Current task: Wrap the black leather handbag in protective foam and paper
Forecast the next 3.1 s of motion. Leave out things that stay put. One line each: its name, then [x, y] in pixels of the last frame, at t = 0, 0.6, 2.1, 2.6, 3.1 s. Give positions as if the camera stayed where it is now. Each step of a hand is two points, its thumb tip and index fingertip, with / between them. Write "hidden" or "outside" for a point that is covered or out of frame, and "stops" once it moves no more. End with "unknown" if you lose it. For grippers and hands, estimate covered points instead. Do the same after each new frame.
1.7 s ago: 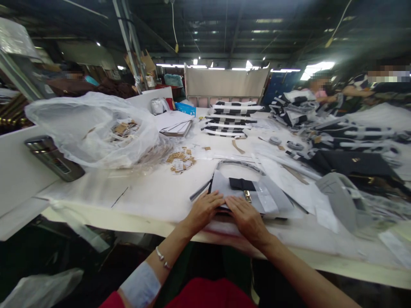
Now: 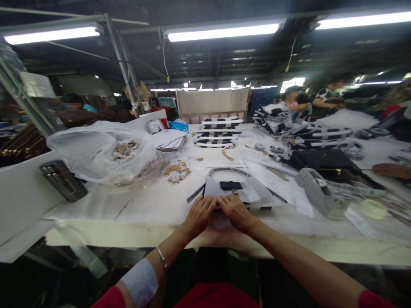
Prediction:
black leather handbag with gold clasp: [235, 192] [234, 188] [232, 191] [224, 192] [215, 182]
left hand: [208, 211]/[217, 199] [213, 199]/[218, 195] [206, 205]/[214, 200] unknown
right hand: [226, 205]/[216, 198] [222, 200]/[218, 192] [267, 175]/[269, 178] [264, 181]/[265, 185] [244, 203]/[245, 206]

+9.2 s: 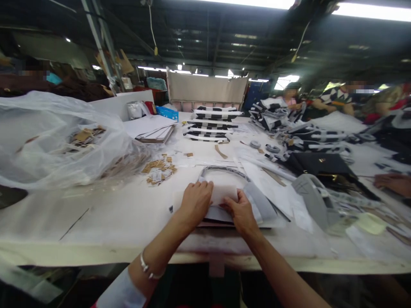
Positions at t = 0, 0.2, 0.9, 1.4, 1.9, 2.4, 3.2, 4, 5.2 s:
black leather handbag with gold clasp: [222, 205] [222, 205] [227, 204] [225, 205] [226, 205] [228, 206] [232, 208] [229, 207] [226, 207]
white foam sheet: [217, 195] [212, 198] [217, 201] [217, 200] [218, 201] [220, 203] [227, 203] [227, 205] [227, 211]
left hand: [211, 200]/[212, 188] [202, 187]/[204, 182] [237, 210]/[234, 189] [224, 192]/[225, 190] [219, 196]/[226, 189] [229, 200]/[229, 194] [240, 201]/[241, 198] [237, 205]/[238, 197] [234, 203]/[238, 202]
right hand: [224, 197]/[228, 192] [232, 197]/[237, 182] [256, 202]/[254, 204] [243, 207]/[246, 201] [245, 197]/[247, 187] [247, 202]/[246, 188] [255, 204]/[248, 189] [251, 207]/[247, 191] [241, 205]/[241, 191]

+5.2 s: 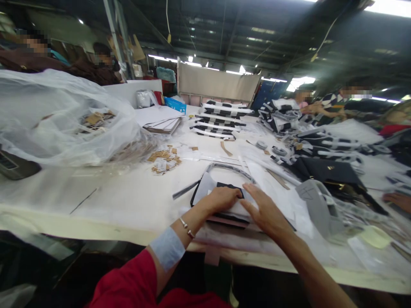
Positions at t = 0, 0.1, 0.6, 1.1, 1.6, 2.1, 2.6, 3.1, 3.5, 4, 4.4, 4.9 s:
translucent white paper strip: hidden hidden hidden hidden hidden hidden hidden hidden [214, 175] [213, 176] [218, 177] [208, 190]
left hand: [236, 199]/[239, 198] [232, 199]/[233, 197] [213, 221]/[217, 206] [209, 214]/[215, 208] [207, 214]/[213, 207] [206, 216]/[213, 204] [207, 214]/[212, 204] [213, 215]/[219, 204] [208, 216]/[217, 207] stops
right hand: [243, 202]/[244, 188] [231, 208]/[233, 190] [218, 218]/[218, 200] [216, 216]/[214, 201] [237, 206]/[245, 190] [238, 208]/[243, 197] [225, 210]/[223, 197] [217, 213]/[211, 204] [221, 177]/[220, 182] [209, 172]/[212, 173] [217, 172]/[222, 172] [211, 191]/[210, 192]

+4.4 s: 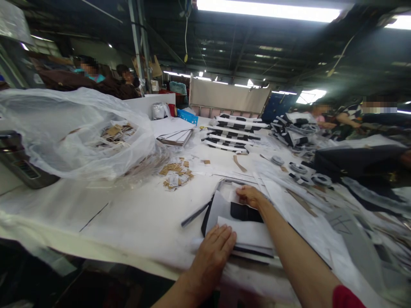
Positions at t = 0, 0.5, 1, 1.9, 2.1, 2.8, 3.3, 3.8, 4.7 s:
black leather handbag with gold clasp: [243, 226] [244, 232] [251, 235] [254, 237] [253, 236] [254, 236] [255, 241] [251, 233] [255, 235]
white foam sheet: [244, 233] [246, 237] [256, 239] [257, 240] [257, 240] stops
translucent white paper strip: [235, 197] [228, 215] [231, 220] [233, 239] [233, 238] [233, 237] [233, 233] [230, 221] [234, 220]
left hand: [228, 247]/[236, 235] [230, 246]/[237, 238] [225, 242]/[227, 225] [222, 244]/[235, 242] [219, 250]/[234, 248] [229, 246]/[236, 239] [228, 249]/[236, 241] [232, 245]/[229, 242] [236, 262]/[243, 249]
right hand: [234, 190]/[239, 190] [231, 216]/[228, 216] [234, 236]/[224, 232] [251, 285]/[237, 274] outside/[233, 295] [241, 294]/[224, 290] [237, 275]/[224, 275] [231, 234]/[237, 245] [233, 233]/[236, 236]

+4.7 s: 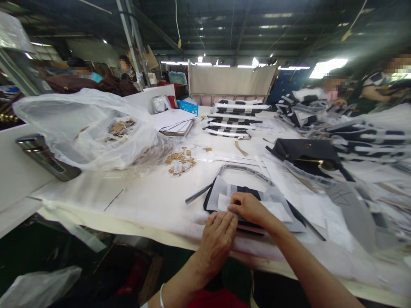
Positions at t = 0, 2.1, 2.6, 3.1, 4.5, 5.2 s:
translucent white paper strip: [230, 196] [232, 195] [231, 197] [229, 200] [222, 200] [222, 200]
piece of clear tape: hidden [393, 229] outside [358, 233] [222, 203] [222, 198]
right hand: [231, 208]/[234, 210] [399, 223]/[397, 230] outside [343, 227]/[342, 237] [232, 213]/[233, 211] [226, 207]/[228, 200]

